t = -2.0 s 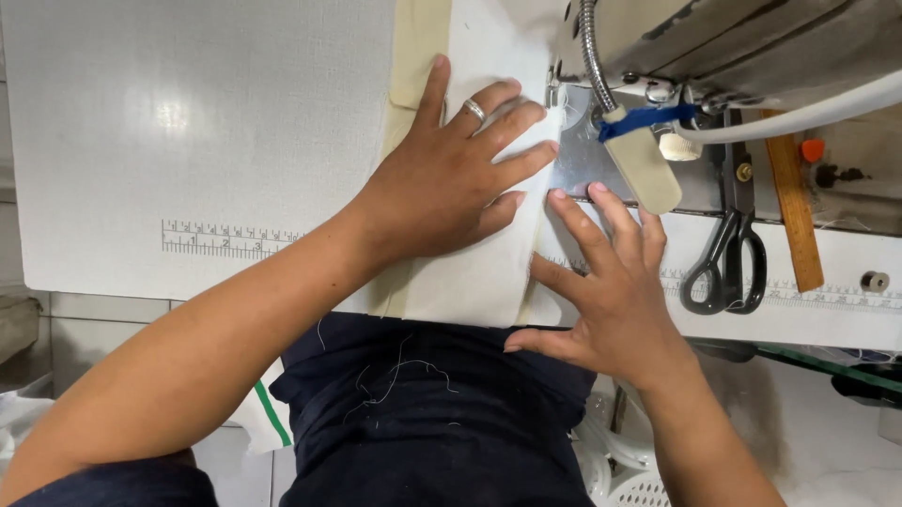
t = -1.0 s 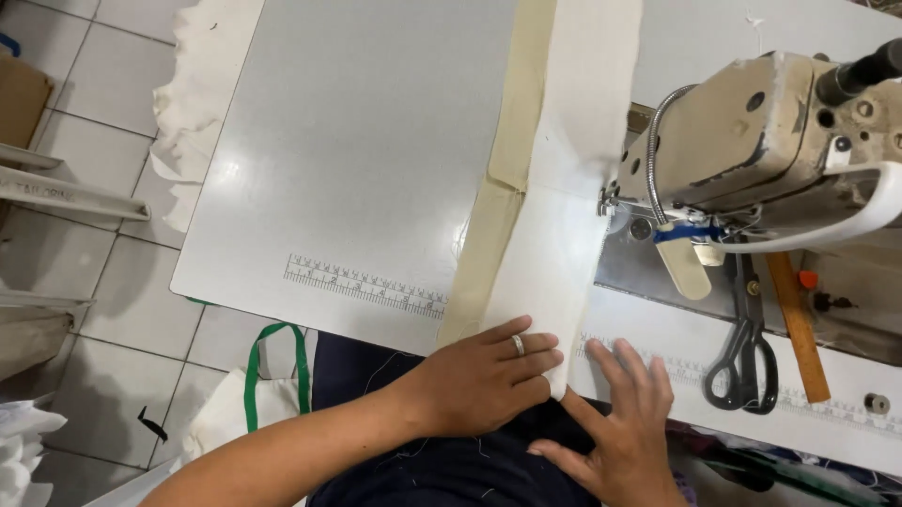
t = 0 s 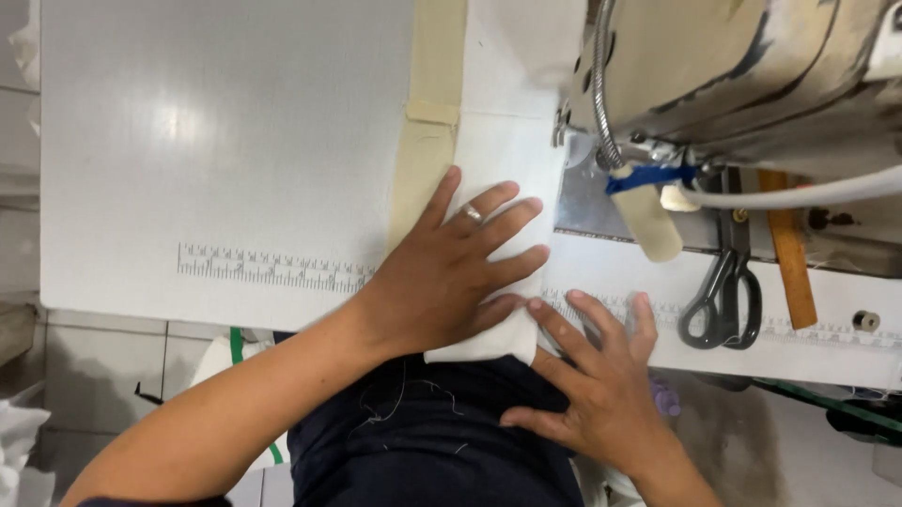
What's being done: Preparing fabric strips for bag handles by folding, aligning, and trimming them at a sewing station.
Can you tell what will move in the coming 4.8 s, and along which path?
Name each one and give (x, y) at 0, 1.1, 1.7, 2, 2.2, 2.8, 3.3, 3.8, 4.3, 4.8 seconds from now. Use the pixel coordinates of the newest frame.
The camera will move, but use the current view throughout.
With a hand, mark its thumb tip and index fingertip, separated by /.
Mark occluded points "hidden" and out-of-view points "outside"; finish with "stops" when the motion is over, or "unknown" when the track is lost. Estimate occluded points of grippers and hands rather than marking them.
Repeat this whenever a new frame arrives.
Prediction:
white and beige fabric strip: (479, 176) (492, 210) (484, 178) (485, 175) (502, 183) (496, 187) (491, 185) (488, 186) (478, 192) (475, 202)
left hand: (522, 302)/(539, 255) (520, 366)/(515, 369) (517, 312)/(530, 259) (524, 252)/(548, 196) (534, 230)/(551, 173) (541, 362)/(518, 356) (539, 321)/(545, 304) (531, 284)/(544, 237) (523, 246)/(539, 189) (528, 227)/(545, 158)
right hand: (497, 419)/(535, 360) (508, 438)/(539, 369) (512, 421)/(534, 329) (525, 363)/(557, 290) (527, 385)/(554, 278) (511, 422)/(543, 357) (508, 418)/(548, 366) (545, 337)/(561, 262) (536, 280)/(559, 187) (537, 275)/(561, 161)

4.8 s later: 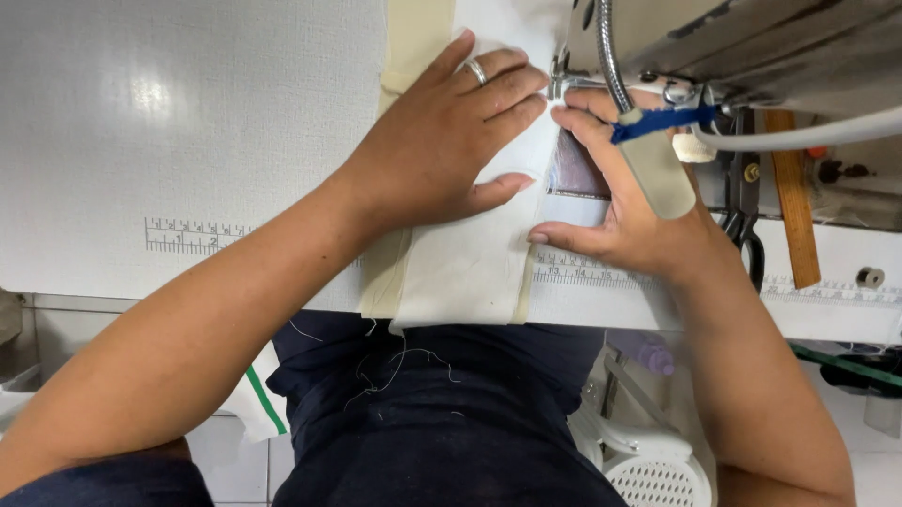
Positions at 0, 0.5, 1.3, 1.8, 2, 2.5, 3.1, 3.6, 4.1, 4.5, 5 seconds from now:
white and beige fabric strip: (465, 162) (466, 180) (461, 187) (468, 204) (470, 206) (469, 208) (471, 225) (472, 215) (472, 201) (465, 193) (468, 164)
left hand: (523, 187)/(540, 109) (530, 196)/(536, 122) (380, 294)/(406, 268) (394, 305)/(423, 286) (509, 275)/(518, 226) (522, 246)/(547, 150) (522, 303)/(528, 248) (515, 287)/(535, 184) (530, 308)/(530, 242) (525, 312)/(526, 237) (516, 253)/(533, 169)
right hand: (534, 238)/(558, 112) (559, 307)/(583, 235) (478, 367)/(492, 358) (483, 362)/(487, 370) (479, 365)/(489, 378) (493, 359)/(496, 366) (507, 363)/(506, 376) (500, 381)/(526, 319) (504, 371)/(520, 350) (503, 369)/(514, 343) (511, 321)/(523, 280)

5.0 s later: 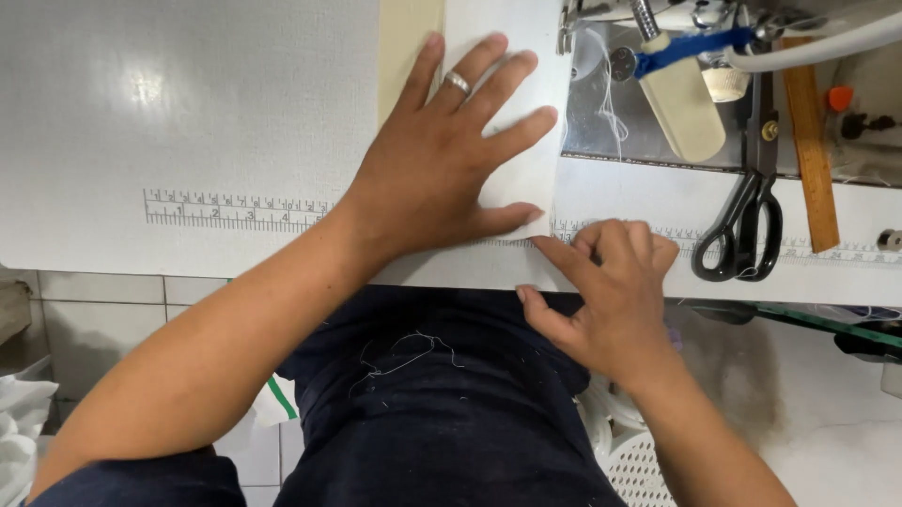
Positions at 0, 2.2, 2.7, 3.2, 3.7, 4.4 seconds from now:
white and beige fabric strip: (476, 124) outside outside (389, 45) (162, 76) (245, 100)
left hand: (528, 217)/(545, 124) (468, 111)/outside (463, 145)/(477, 50) outside (405, 122)/(426, 60) (400, 133)/(378, 9)
right hand: (523, 288)/(535, 245) outside (477, 251)/(509, 128) (512, 288)/(536, 193) (499, 295)/(511, 199) (529, 261)/(545, 168)

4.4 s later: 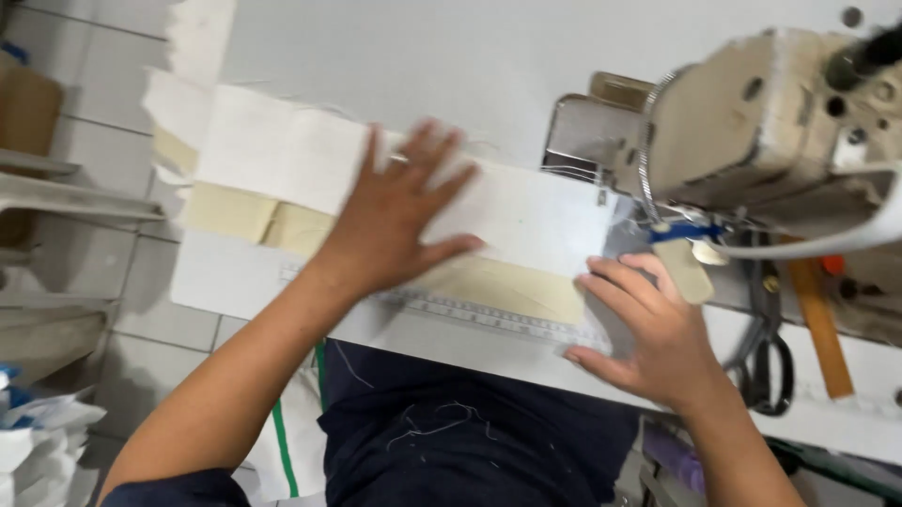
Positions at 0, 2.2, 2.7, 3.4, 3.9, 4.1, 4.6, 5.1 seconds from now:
white and beige fabric strip: (381, 211) (374, 154) (473, 331) (543, 345) (544, 319) (543, 322) (558, 316) (557, 307)
left hand: (479, 245)/(478, 167) (435, 140)/(443, 99) (475, 364)/(475, 316) (569, 363)/(588, 305) (567, 372)/(569, 331) (567, 377)/(577, 314) (561, 356)/(566, 346) (558, 355)/(575, 302)

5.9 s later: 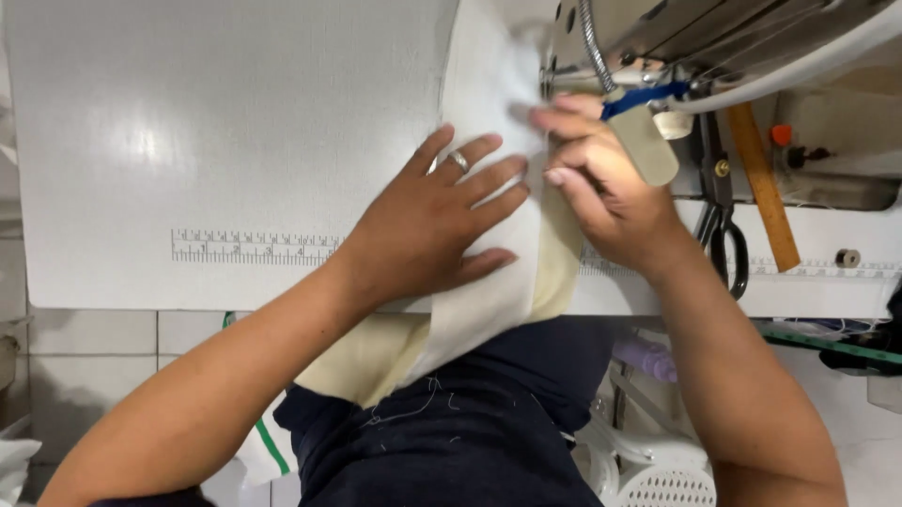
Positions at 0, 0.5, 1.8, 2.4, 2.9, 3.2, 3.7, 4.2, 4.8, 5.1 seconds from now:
white and beige fabric strip: (500, 218) (490, 212) (494, 216) (493, 215) (491, 206) (494, 213) (503, 214) (500, 218) (492, 218) (498, 274)
black tailor scissors: (720, 206) (720, 206) (690, 171) (759, 201) stops
left hand: (507, 257)/(518, 197) (515, 246)/(497, 205) (541, 236)/(503, 169) (541, 170)/(533, 90) (546, 148)/(543, 48) (540, 176)/(528, 97) (538, 258)/(533, 181) (540, 216)/(532, 141) (502, 255)/(499, 218) (508, 286)/(515, 240)
right hand: (554, 162)/(554, 173) (651, 170)/(670, 154) (595, 153)/(601, 133) (546, 172)/(554, 135) (563, 163)/(567, 122) (588, 154)/(600, 113) (537, 226)/(542, 173) (552, 194)/(550, 129) (463, 356)/(461, 324) (530, 485)/(508, 440)

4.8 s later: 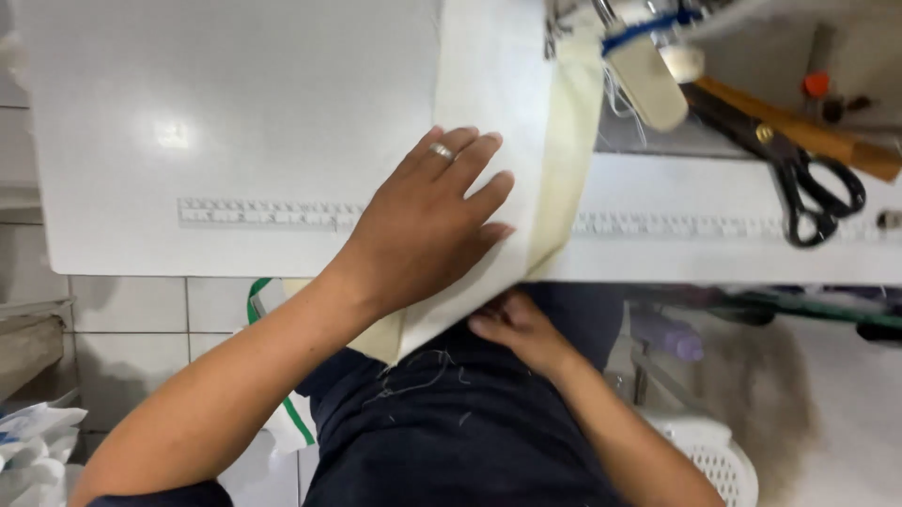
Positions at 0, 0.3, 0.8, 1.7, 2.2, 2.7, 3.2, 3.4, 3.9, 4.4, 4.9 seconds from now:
white and beige fabric strip: (500, 190) (505, 245) (510, 211) (509, 193) (512, 149) (522, 126) (518, 128) (518, 129) (517, 133) (514, 132) (512, 139)
left hand: (508, 224)/(503, 184) (513, 255)/(521, 207) (529, 284)/(539, 232) (528, 214)/(549, 148) (519, 243)/(532, 168) (538, 262)/(532, 197) (519, 191)/(531, 105) (518, 180)/(528, 90) (528, 201)/(534, 133) (514, 225)/(532, 139) (521, 218)/(516, 176)
right hand: (474, 333)/(472, 302) (539, 459)/(518, 416) (533, 347)/(526, 335) (592, 117)/(591, 96) (539, 242)/(542, 193) (556, 232)/(551, 206) (539, 186)/(557, 112) (540, 176)/(559, 91) (536, 218)/(543, 175) (532, 242)/(545, 162) (546, 246)/(539, 220)

